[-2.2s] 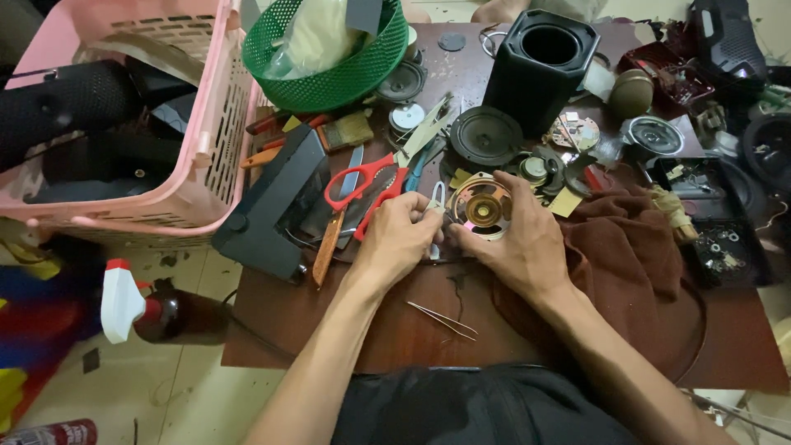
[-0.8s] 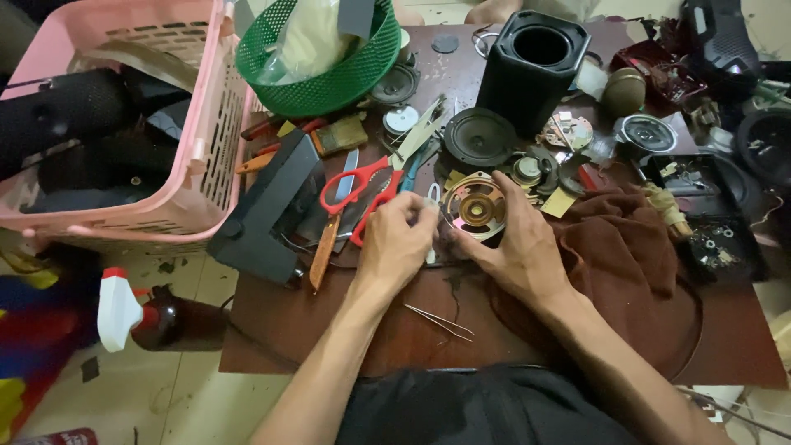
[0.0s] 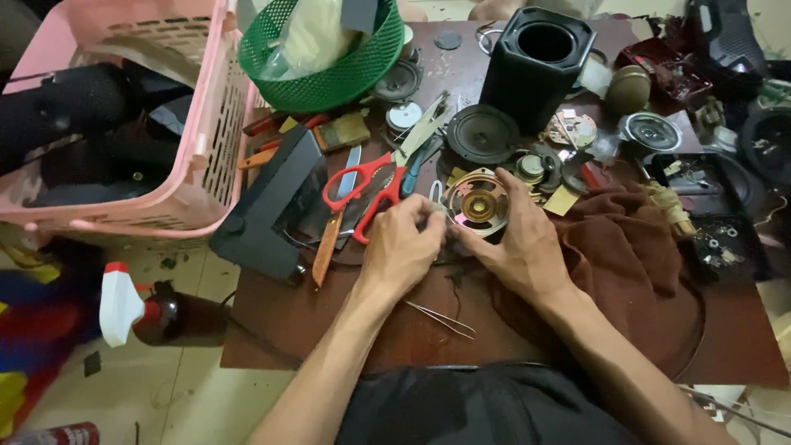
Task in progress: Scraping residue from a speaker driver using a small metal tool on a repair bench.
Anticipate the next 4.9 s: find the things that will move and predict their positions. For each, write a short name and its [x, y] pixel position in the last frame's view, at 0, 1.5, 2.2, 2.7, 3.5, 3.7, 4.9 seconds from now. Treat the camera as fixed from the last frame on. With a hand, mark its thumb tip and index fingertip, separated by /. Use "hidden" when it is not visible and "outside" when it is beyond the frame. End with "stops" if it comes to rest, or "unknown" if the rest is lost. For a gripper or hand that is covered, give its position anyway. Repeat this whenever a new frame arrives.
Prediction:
left hand: [445, 220]/[447, 221] [430, 201]/[436, 204] [428, 197]/[431, 202] [429, 215]/[428, 215] [442, 230]/[441, 234] [439, 223]/[438, 228] [437, 225]/[436, 228]
right hand: [456, 230]/[499, 166] [446, 197]/[442, 184] [454, 235]/[472, 174] [443, 241]/[482, 180] [451, 240]/[496, 172] [448, 246]/[488, 176] [452, 241]/[492, 174]

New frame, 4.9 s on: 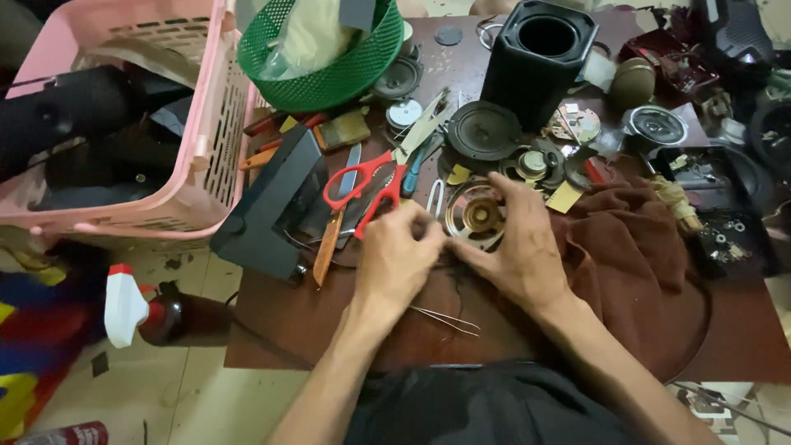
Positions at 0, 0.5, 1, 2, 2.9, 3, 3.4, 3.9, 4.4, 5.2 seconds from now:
brass-coloured speaker driver frame: [480, 214] [480, 217] [480, 217] [483, 215] [470, 224] [470, 224] [470, 218] [423, 204] [449, 216] [458, 215]
brown cloth: [623, 260] [623, 260] [623, 260] [623, 260] [623, 260] [623, 260] [656, 258] [685, 263] [668, 262] [640, 273]
left hand: [437, 226]/[437, 228] [419, 226]/[416, 217] [412, 226]/[415, 212] [415, 152]/[401, 134] [423, 260]/[430, 236] [438, 258]/[437, 224] [457, 251]/[453, 218] [428, 237]/[405, 197] [446, 248]/[434, 205] [492, 342]/[465, 305]
right hand: [453, 241]/[493, 173] [453, 228]/[476, 178] [452, 232]/[475, 181] [448, 236]/[481, 180] [450, 236]/[472, 191] [469, 221]/[485, 187] [544, 242]/[567, 203] [574, 224]/[587, 212] [579, 194]/[596, 202] [481, 274]/[501, 244]

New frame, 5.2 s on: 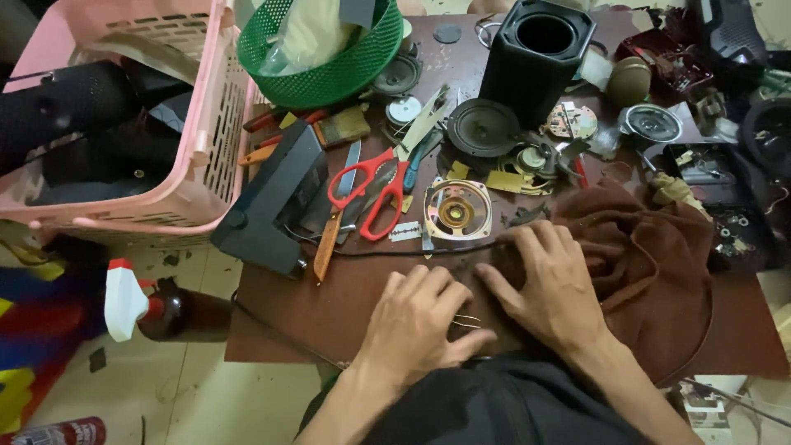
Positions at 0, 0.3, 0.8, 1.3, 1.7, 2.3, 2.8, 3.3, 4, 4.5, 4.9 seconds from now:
brass-coloured speaker driver frame: [456, 211] [456, 211] [454, 205] [459, 241] [459, 234] [458, 238] [462, 226] stops
flat metal scraper tool: hidden hidden hidden hidden hidden hidden hidden hidden [419, 254] [415, 244] [406, 238]
left hand: [490, 335]/[463, 299] [474, 298]/[459, 294] [459, 231]/[442, 201] [453, 233]/[431, 241] [452, 232]/[432, 237] [448, 232]/[429, 235] [452, 208]/[436, 214] [402, 209]/[402, 195] [432, 238]/[435, 234] [431, 217]/[431, 225] [434, 214]/[427, 224]
right hand: [479, 269]/[499, 240] [494, 256]/[501, 240] [477, 170]/[482, 154] [436, 187]/[439, 167] [460, 176]/[460, 168] [475, 191]/[478, 188] [505, 180]/[498, 174] [439, 240]/[483, 171] [430, 242]/[467, 183] [433, 235]/[466, 182] [431, 234]/[465, 182]

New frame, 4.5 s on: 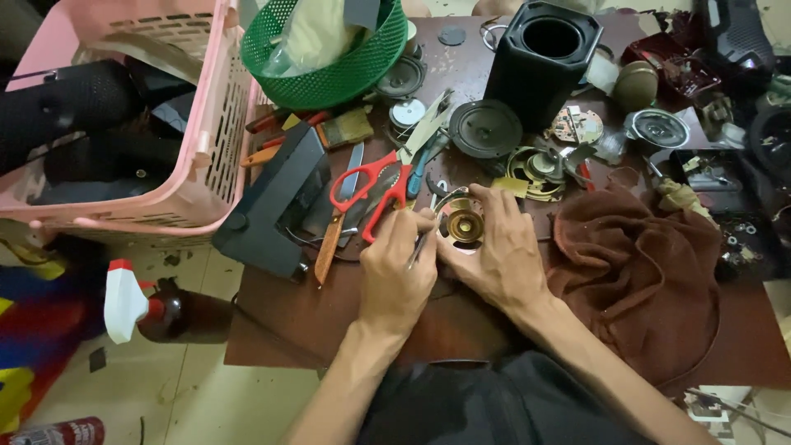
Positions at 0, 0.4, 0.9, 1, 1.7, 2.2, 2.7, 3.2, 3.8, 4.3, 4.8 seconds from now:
flat metal scraper tool: [418, 248] [409, 243] [404, 232] [404, 235] [401, 230] [391, 221] [377, 228] [393, 239] [402, 247] [377, 224] [412, 230]
left hand: [435, 221]/[434, 229] [437, 218]/[430, 229] [430, 210]/[424, 219] [430, 210]/[424, 219] [428, 207]/[424, 213] [427, 210]/[417, 212] [427, 209]/[414, 215] [426, 222]/[416, 229] [429, 227]/[420, 233] [423, 210]/[411, 214] [439, 211]/[438, 216]
right hand: [436, 239]/[470, 186] [434, 238]/[469, 185] [433, 239]/[470, 187] [433, 238]/[469, 185] [434, 239]/[471, 187] [435, 239]/[469, 186] [428, 232]/[470, 185] [421, 230]/[466, 191] [465, 240]/[465, 186] [420, 233]/[467, 189] [437, 233]/[468, 190]

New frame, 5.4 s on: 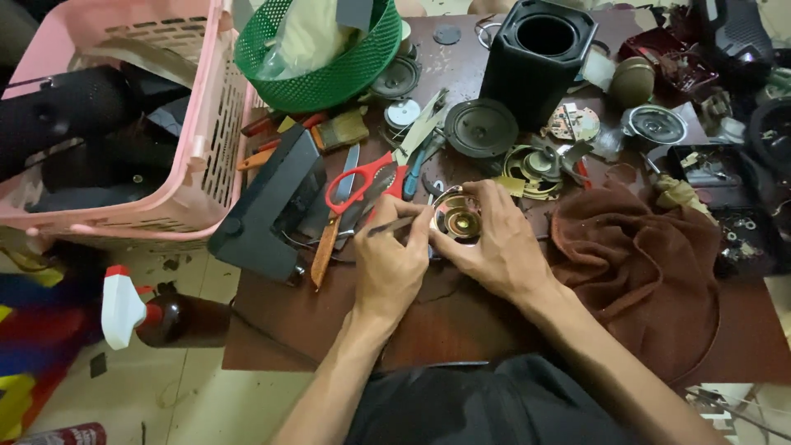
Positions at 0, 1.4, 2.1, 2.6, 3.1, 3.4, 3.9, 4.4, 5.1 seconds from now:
flat metal scraper tool: [393, 226] [416, 229] [410, 238] [412, 237] [416, 237] [417, 234] [410, 222] [395, 211] [372, 215]
left hand: [430, 209]/[426, 213] [433, 205]/[434, 212] [436, 211]/[435, 217] [435, 214]/[434, 219] [438, 210]/[438, 218] [439, 207]/[437, 213] [436, 201]/[433, 206] [441, 196]/[437, 202] [422, 197]/[413, 205]
right hand: [431, 231]/[461, 186] [429, 236]/[460, 185] [429, 245]/[458, 187] [447, 226]/[454, 183] [430, 241]/[459, 187] [432, 241]/[458, 188] [431, 239]/[459, 186] [437, 236]/[456, 183] [455, 204]/[455, 182]

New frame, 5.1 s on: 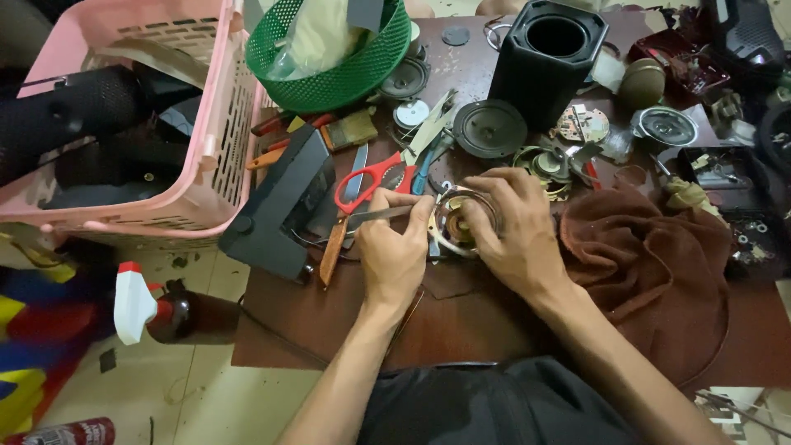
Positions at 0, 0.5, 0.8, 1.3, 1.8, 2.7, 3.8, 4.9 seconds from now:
brass-coloured speaker driver frame: [463, 224] [453, 234] [451, 236] [466, 225] stops
flat metal scraper tool: [382, 214] [386, 212] [392, 208] [391, 211] [388, 228] [382, 208] [380, 196] [371, 203]
right hand: [464, 204]/[464, 183] [451, 206]/[449, 200] [453, 202]/[449, 197] [503, 186]/[502, 178] [471, 212]/[486, 173] [437, 256]/[456, 183] stops

